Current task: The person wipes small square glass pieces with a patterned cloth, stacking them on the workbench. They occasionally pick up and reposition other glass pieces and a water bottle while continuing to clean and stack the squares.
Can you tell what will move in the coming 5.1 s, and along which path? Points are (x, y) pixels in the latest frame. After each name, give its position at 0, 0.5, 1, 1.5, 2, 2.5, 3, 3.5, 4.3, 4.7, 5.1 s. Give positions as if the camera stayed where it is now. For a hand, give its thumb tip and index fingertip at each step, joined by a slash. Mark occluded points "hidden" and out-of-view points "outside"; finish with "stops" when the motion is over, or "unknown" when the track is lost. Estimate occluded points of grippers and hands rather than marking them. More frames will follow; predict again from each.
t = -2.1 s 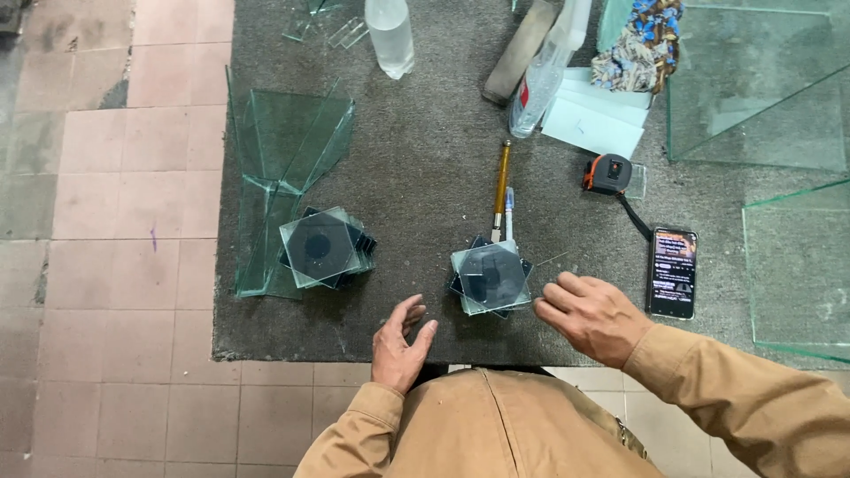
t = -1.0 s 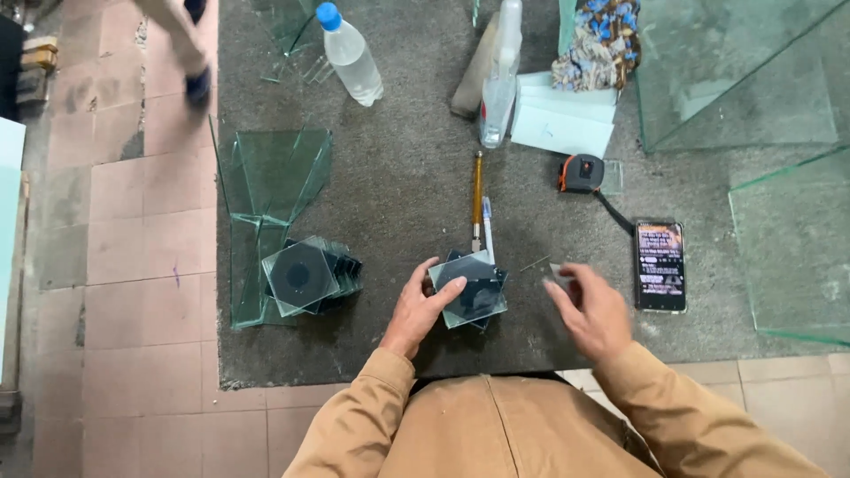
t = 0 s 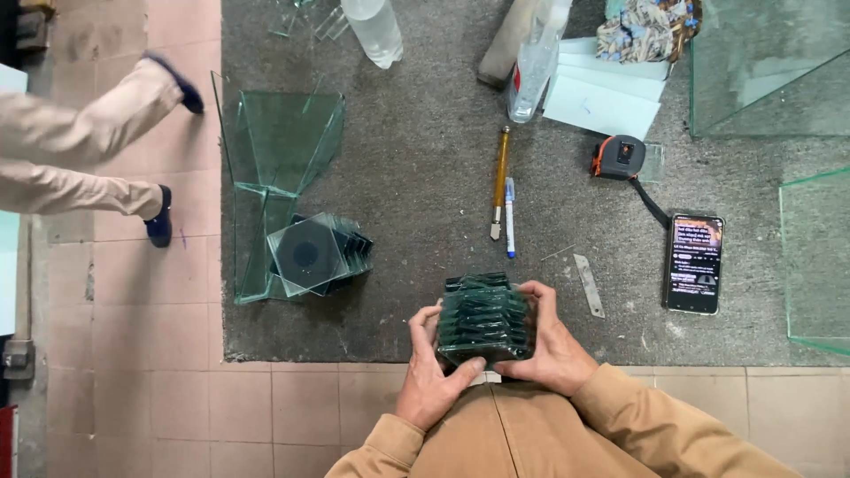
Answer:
twisted stack of glass squares: (483, 320) (482, 347) (464, 335) (458, 308) (461, 288) (461, 286) (458, 283) (454, 285) (452, 288) (454, 286) (450, 272)
flat metal blade: (588, 285) (588, 285) (588, 285) (588, 285) (588, 285) (587, 272) (579, 280) (541, 278) (470, 287) (578, 262) (554, 274)
left hand: (480, 356)/(444, 303) (442, 310)/(461, 310) (416, 325)/(441, 289) (426, 285)/(453, 296) (428, 262)/(427, 310) (448, 275)/(416, 264) (453, 282)/(411, 250) (471, 336)/(411, 251) (466, 321)/(424, 256) (466, 324)/(426, 251) (464, 316)/(425, 242)
right hand: (495, 367)/(516, 289) (500, 385)/(501, 314) (485, 378)/(498, 324) (462, 320)/(478, 261) (453, 287)/(482, 261) (572, 288)/(578, 280) (580, 305)/(592, 299) (553, 302)/(556, 276) (483, 311)/(488, 314) (582, 280)/(581, 276) (507, 311)/(506, 248)

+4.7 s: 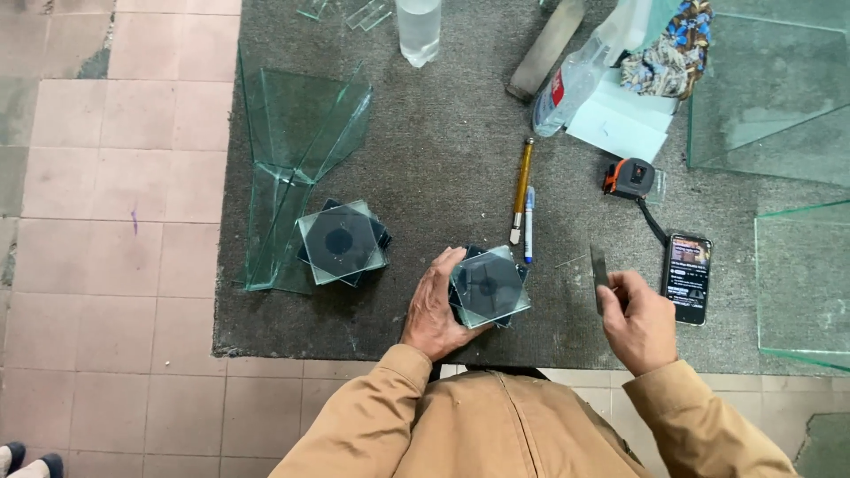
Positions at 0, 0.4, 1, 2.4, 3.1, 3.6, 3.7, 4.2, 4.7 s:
twisted stack of glass squares: (487, 287) (487, 272) (490, 302) (478, 307) (475, 308) (471, 310) (469, 310) stops
flat metal blade: (600, 272) (588, 281) (588, 281) (579, 284) (541, 304) (537, 301) (553, 298) (491, 293) (474, 299)
left hand: (496, 325)/(464, 250) (497, 317)/(464, 241) (480, 272)/(464, 270) (445, 276)/(444, 281) (447, 294)/(435, 271) (469, 335)/(439, 270) (457, 320)/(440, 270) (459, 345)/(437, 265) (461, 348)/(438, 269)
right hand: (599, 290)/(598, 286) (533, 315)/(537, 254) (502, 343)/(507, 264) (565, 305)/(579, 289) (563, 313)/(571, 313) (542, 317)/(557, 314) (546, 324)/(559, 318) (491, 309)/(495, 313) (482, 309)/(492, 317)

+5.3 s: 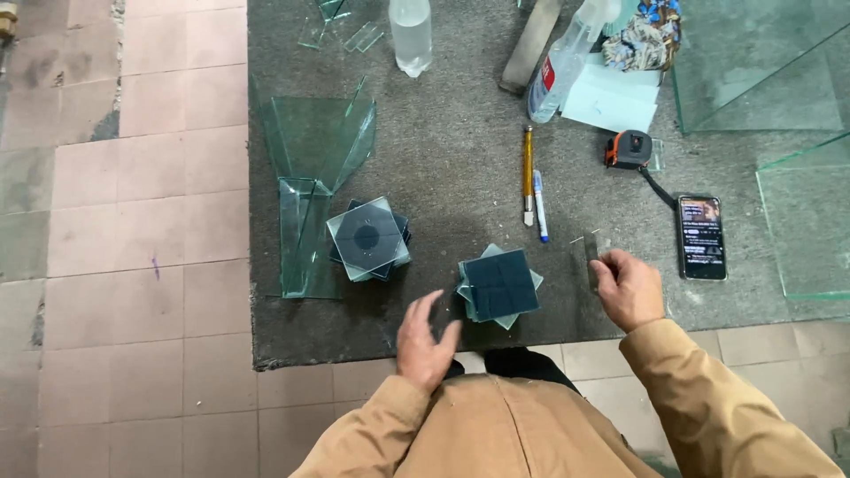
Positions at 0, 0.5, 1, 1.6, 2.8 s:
twisted stack of glass squares: (499, 285) (499, 285) (503, 294) (508, 320) (497, 289)
left hand: (460, 331)/(443, 288) (453, 304)/(446, 294) (457, 285)/(467, 286) (475, 331)/(469, 324) (420, 294)/(347, 296)
right hand: (593, 264)/(596, 269) (564, 270)/(574, 251) (527, 326)/(525, 267) (534, 367)/(532, 307) (519, 337)/(481, 249)

